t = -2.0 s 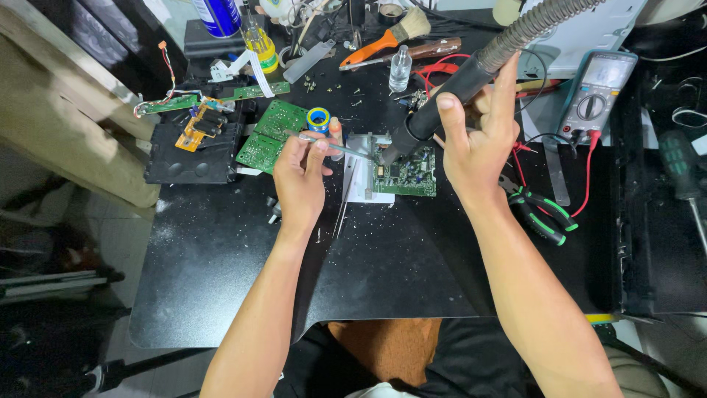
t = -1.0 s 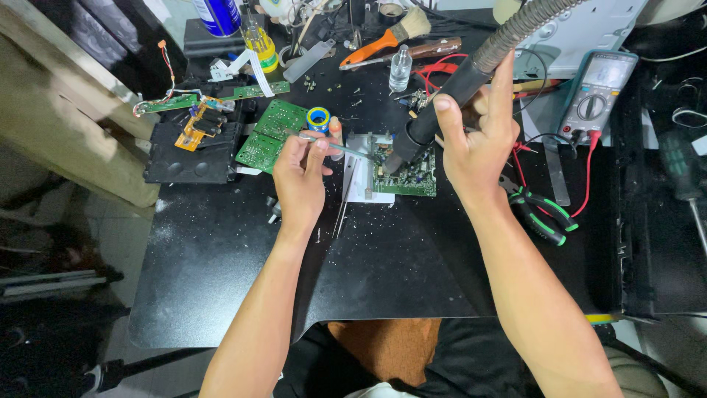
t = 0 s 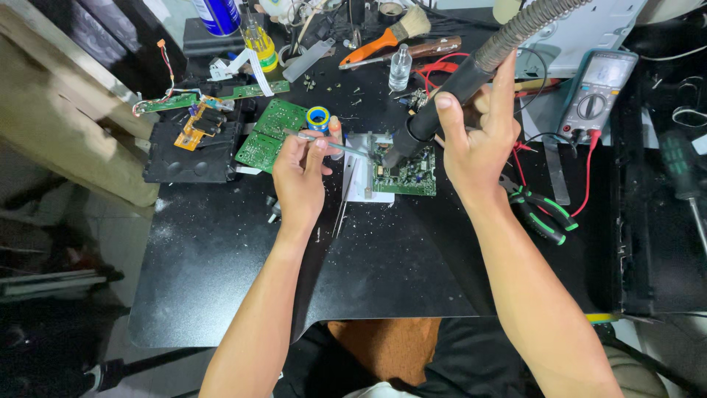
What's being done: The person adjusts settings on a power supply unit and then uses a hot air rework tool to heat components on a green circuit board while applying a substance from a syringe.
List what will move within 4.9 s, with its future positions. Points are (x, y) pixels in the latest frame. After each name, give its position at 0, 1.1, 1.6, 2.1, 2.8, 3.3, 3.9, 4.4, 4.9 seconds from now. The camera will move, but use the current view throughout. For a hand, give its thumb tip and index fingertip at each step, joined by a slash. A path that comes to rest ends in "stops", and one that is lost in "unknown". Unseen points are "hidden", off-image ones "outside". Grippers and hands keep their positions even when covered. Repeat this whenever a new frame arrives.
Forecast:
right hand: (444, 95)/(511, 52) (447, 92)/(515, 51) (436, 97)/(506, 53) (450, 88)/(524, 48) (453, 88)/(527, 45) (448, 94)/(520, 49) (454, 95)/(524, 52) (443, 99)/(514, 53) (450, 97)/(520, 55)

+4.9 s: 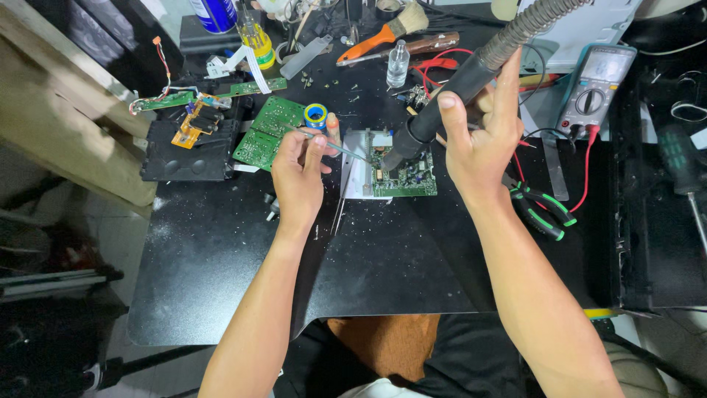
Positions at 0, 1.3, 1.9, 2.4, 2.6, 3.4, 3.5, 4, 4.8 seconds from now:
black hot air rework gun: (449, 98) (447, 102) (440, 106) (439, 110) (442, 106) (438, 111) (437, 112) (437, 111) (432, 118)
right hand: (446, 93)/(517, 49) (442, 97)/(509, 47) (438, 101)/(505, 54) (434, 101)/(504, 52) (438, 97)/(508, 51) (431, 103)/(502, 54) (431, 105)/(501, 57) (431, 104)/(501, 55) (426, 108)/(495, 58)

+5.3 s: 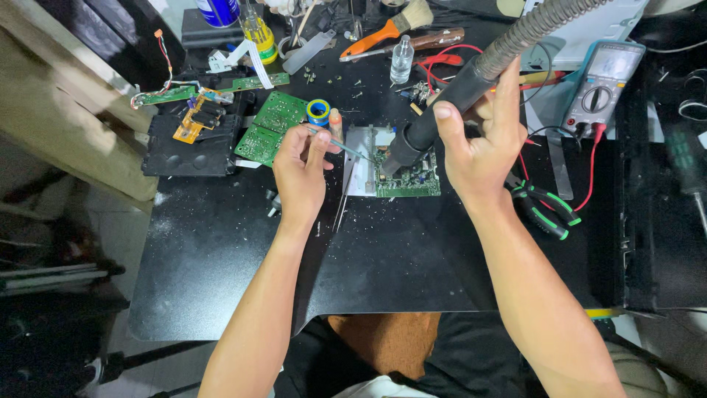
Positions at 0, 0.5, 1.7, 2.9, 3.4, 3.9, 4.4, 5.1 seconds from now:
black hot air rework gun: (446, 107) (446, 110) (460, 99) (463, 97) (447, 109) (450, 107) (452, 106) (446, 112)
right hand: (440, 100)/(517, 50) (439, 101)/(514, 53) (456, 94)/(530, 47) (459, 89)/(538, 44) (443, 100)/(512, 50) (446, 97)/(521, 49) (446, 94)/(525, 47) (442, 103)/(512, 52)

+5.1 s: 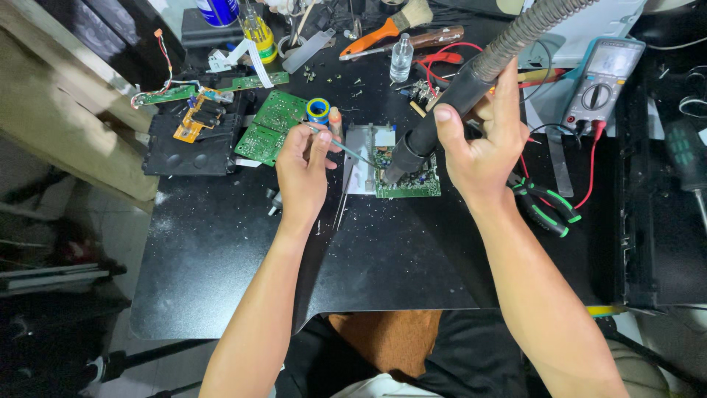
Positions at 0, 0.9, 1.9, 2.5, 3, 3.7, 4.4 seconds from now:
black hot air rework gun: (445, 111) (453, 110) (459, 108) (449, 115) (484, 104) (491, 96) (515, 55)
thin metal tweezers: (336, 143) (338, 143) (339, 143) (340, 143) (343, 145) (354, 147) (323, 127)
left hand: (325, 132)/(326, 130) (328, 131)/(328, 131) (330, 131)/(331, 131) (331, 133)/(331, 131) (333, 133)/(334, 132) (346, 138)/(348, 137) (307, 120)/(312, 116)
right hand: (441, 102)/(511, 49) (449, 99)/(522, 48) (454, 99)/(525, 51) (441, 108)/(514, 59) (487, 92)/(573, 57) (506, 80)/(593, 49) (557, 79)/(645, 52)

